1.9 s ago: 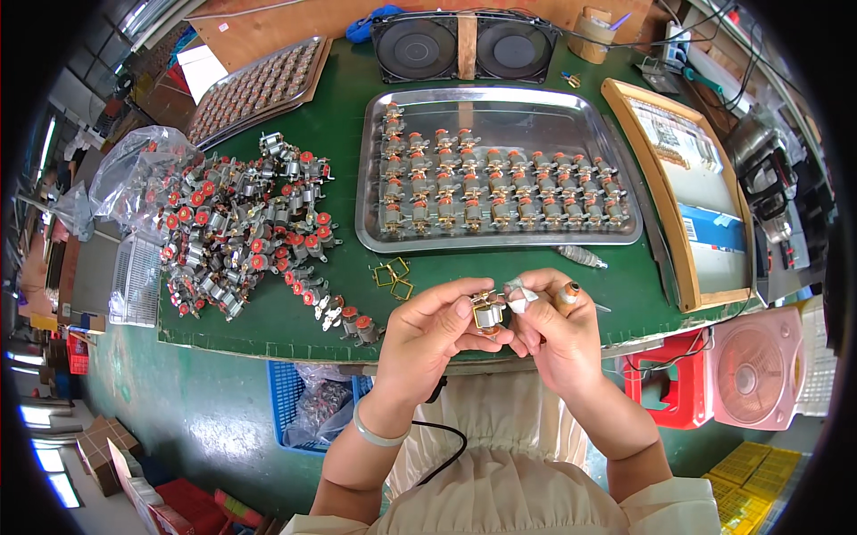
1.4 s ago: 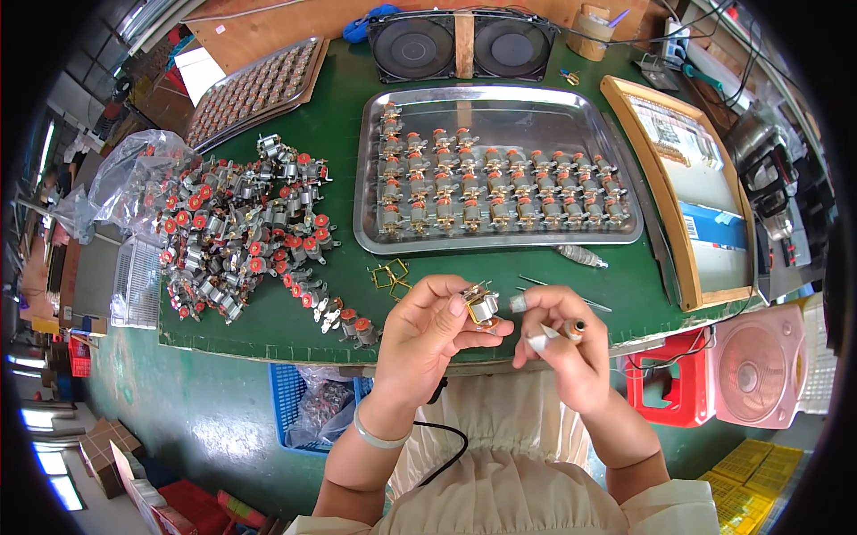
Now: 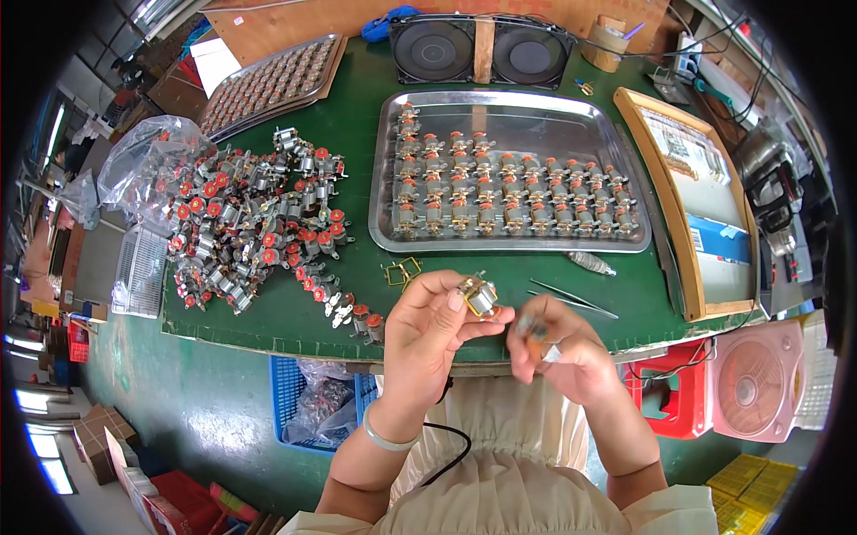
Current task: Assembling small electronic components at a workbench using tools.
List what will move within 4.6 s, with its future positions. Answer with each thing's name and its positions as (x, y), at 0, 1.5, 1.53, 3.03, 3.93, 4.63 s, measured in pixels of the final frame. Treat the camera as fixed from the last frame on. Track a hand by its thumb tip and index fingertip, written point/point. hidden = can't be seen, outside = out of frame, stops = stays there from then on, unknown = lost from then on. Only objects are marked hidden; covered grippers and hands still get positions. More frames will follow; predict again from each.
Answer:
small metal motor with red cap: (479, 296) (497, 300) (496, 301) (495, 292) (509, 213) (518, 144)
orange-handled screwdriver: (537, 341) (553, 328) (551, 331) (583, 321) (534, 234) (533, 148)
metal tweezers: (573, 298) (573, 298) (573, 298) (528, 327) (564, 307) (564, 307)
left hand: (448, 292)/(465, 281) (479, 310)/(471, 301) (479, 309)/(471, 301) (494, 318)/(481, 295) (494, 303)/(454, 247) (490, 297)/(483, 271)
right hand: (541, 342)/(510, 327) (501, 328)/(504, 299) (500, 331)/(504, 302) (544, 338)/(532, 323) (541, 232)/(534, 214) (529, 155)/(519, 138)

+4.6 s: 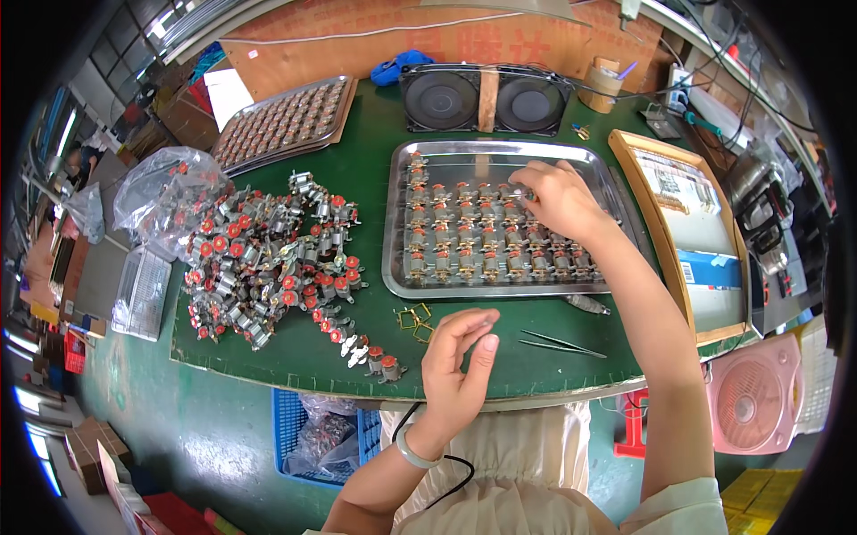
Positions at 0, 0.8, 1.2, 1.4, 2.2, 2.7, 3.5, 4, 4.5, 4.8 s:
small metal motor with red cap: (390, 368) (382, 368) (378, 367) (386, 358) (367, 350) (350, 351) (350, 357) (360, 357) (430, 354) (441, 355)
orange-handled screwdriver: (530, 197) (477, 287) (434, 352) (458, 355) (489, 316) (443, 338) (455, 338) (459, 334) (502, 329) (513, 344)
small rectangular brass frame: (422, 330) (422, 330) (422, 330) (422, 330) (422, 330) (422, 330) (422, 330) (422, 330) (477, 306) (485, 313)
small rectangular brass frame: (407, 320) (407, 320) (407, 320) (407, 320) (407, 320) (407, 320) (407, 320) (407, 320) (467, 309) (470, 312)
left hand: (492, 339)/(486, 315) (383, 363)/(385, 348) (397, 368)/(381, 337) (400, 362)/(392, 326) (384, 361)/(363, 336) (344, 358)/(344, 342) (339, 362)/(343, 346) (353, 365)/(353, 349) (428, 363)/(427, 345) (439, 363)/(437, 347)
right hand: (527, 203)/(518, 188) (403, 385)/(403, 369) (395, 364)/(394, 354) (425, 356)/(418, 332) (458, 334)/(453, 301) (441, 339)/(426, 301) (458, 333)/(439, 319) (459, 330)/(447, 318) (503, 317)/(481, 288) (513, 322)/(488, 291)

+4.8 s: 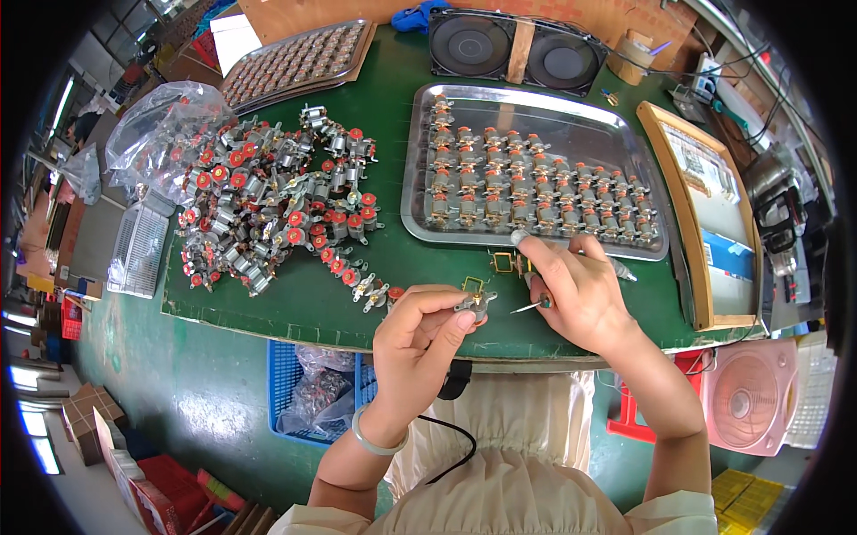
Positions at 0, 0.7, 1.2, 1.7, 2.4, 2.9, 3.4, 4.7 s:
small metal motor with red cap: (474, 306) (482, 309) (493, 320) (517, 332) (518, 332) (519, 331) (521, 330) (509, 306)
orange-handled screwdriver: (545, 301) (543, 308) (571, 297) (599, 300) (585, 278) (585, 278) (587, 271) (580, 286)
small rectangular brass frame: (520, 265) (519, 273) (521, 271) (521, 271) (521, 272) (520, 272) (521, 271) (528, 297)
left hand: (466, 317)/(466, 299) (476, 320)/(474, 300) (488, 328)/(485, 313) (513, 334)/(510, 326) unknown
right hand: (543, 278)/(527, 240) (540, 289)/(522, 246) (563, 290)/(552, 248) (572, 304)/(569, 291) (558, 287)/(549, 290) (558, 288)/(549, 289) (561, 283)/(549, 287) (547, 304)/(539, 244)

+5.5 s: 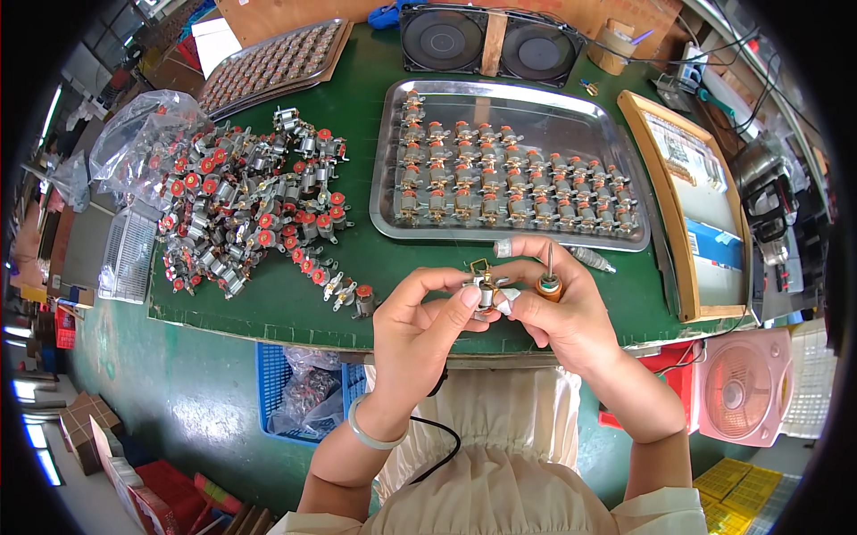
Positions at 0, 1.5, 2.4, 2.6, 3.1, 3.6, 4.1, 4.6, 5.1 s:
small metal motor with red cap: (482, 296) (425, 275) (435, 352) (436, 344) (424, 317) (489, 308) (490, 310) (490, 310) (492, 302)
orange-handled screwdriver: (549, 285) (491, 326) (510, 375) (520, 371) (499, 354) (572, 270) (528, 254) stops
small rectangular brass frame: (493, 296) (434, 276) (446, 355) (446, 349) (433, 323) hidden hidden hidden hidden
left hand: (473, 293)/(472, 277) (413, 284)/(405, 250) (428, 373)/(404, 324) (425, 365)/(402, 318) (410, 332)/(394, 288) (485, 323)/(486, 289) (485, 324)/(488, 294) (482, 323)/(488, 295) (489, 316)/(490, 288)
right hand: (505, 293)/(505, 249) (516, 318)/(480, 312) (523, 380)/(509, 378) (522, 370)/(515, 360) (517, 337)/(501, 347) (563, 280)/(576, 215) (536, 268)/(531, 198) (545, 256)/(518, 196) (531, 237)/(519, 181)

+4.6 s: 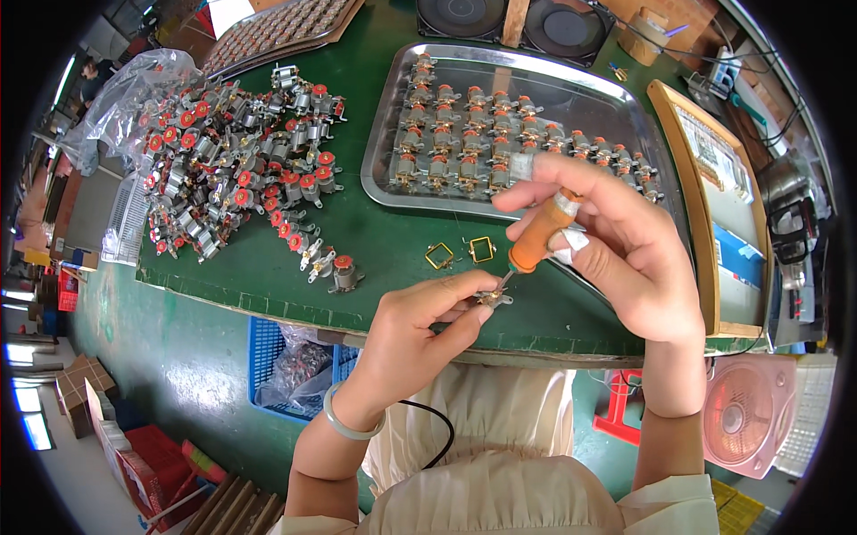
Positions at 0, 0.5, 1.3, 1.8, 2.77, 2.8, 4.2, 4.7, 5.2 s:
small metal motor with red cap: (491, 298) (494, 289) (495, 288) (479, 308) (483, 317) (485, 317) (477, 282) (488, 290) (491, 291)
orange-handled screwdriver: (540, 235) (542, 230) (544, 241) (573, 310) (586, 324) (576, 335) (579, 284) (576, 353) (575, 364)
metal tweezers: (573, 274) (573, 274) (573, 274) (573, 274) (573, 274) (573, 274) (555, 265) (530, 311) (524, 317)
small rectangular brass frame: hidden hidden hidden (468, 311) (474, 322) (476, 322) (478, 287) (486, 299) (486, 302)
left hand: (481, 312)/(490, 280) (489, 305)/(494, 273) (490, 304)/(495, 270) (448, 295)/(478, 268) (454, 304)/(480, 289) (454, 304)/(479, 291) (449, 291)/(453, 275) (473, 308)/(470, 286) (480, 313)/(469, 290)
right hand: (564, 238)/(536, 160) (548, 215)/(538, 145) (515, 214)/(563, 227) (519, 315)/(507, 288) (549, 321)/(539, 289) (528, 337)/(523, 303) (578, 282)/(588, 251) (545, 333)/(546, 311) (547, 344)/(544, 324)

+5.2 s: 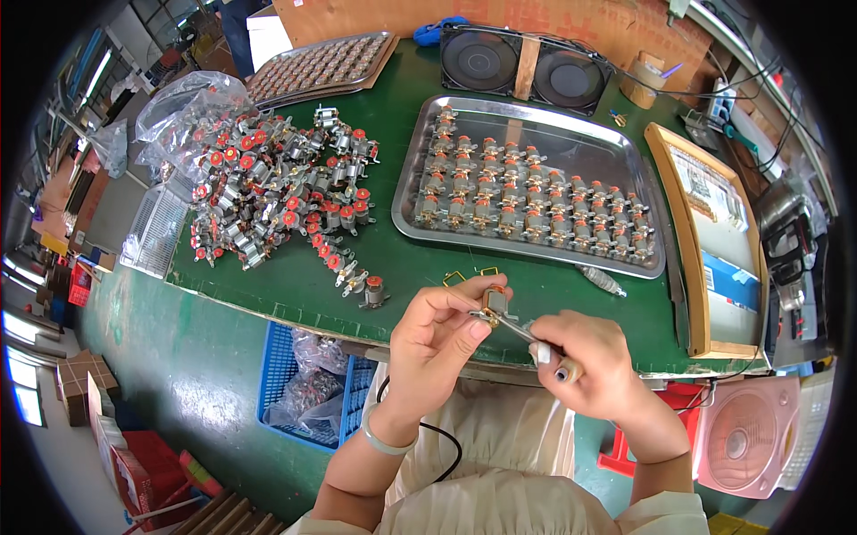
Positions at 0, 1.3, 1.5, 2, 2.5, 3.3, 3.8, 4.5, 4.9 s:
small metal motor with red cap: (494, 306) (543, 182) (560, 155) (556, 162) (557, 161) (558, 156) (555, 162) (551, 168) (551, 168)
orange-handled screwdriver: (566, 370) (564, 201) (577, 158) (575, 167) (574, 165) (579, 157) (577, 164) (425, 349) (404, 333)
metal tweezers: (522, 332) (567, 321) stops
clinging string of red-capped motors: (345, 272) (345, 272) (345, 272) (345, 272) (346, 275) (346, 276) (344, 280) (353, 306) (349, 318)
left hand: (485, 325)/(476, 305) (470, 316)/(418, 255) (402, 308)/(384, 265) (305, 286)/(321, 243) (323, 261)/(334, 243) (321, 264)/(332, 243) (319, 265)/(330, 244) (334, 300)/(339, 278) (327, 321)/(337, 285)
right hand: (542, 355)/(538, 334) (570, 204)/(561, 184) (584, 165)/(573, 149) (581, 171)/(571, 161) (580, 172)/(575, 163) (584, 165)/(574, 152) (581, 171)/(574, 162) (413, 354)/(430, 315) (396, 344)/(413, 320)

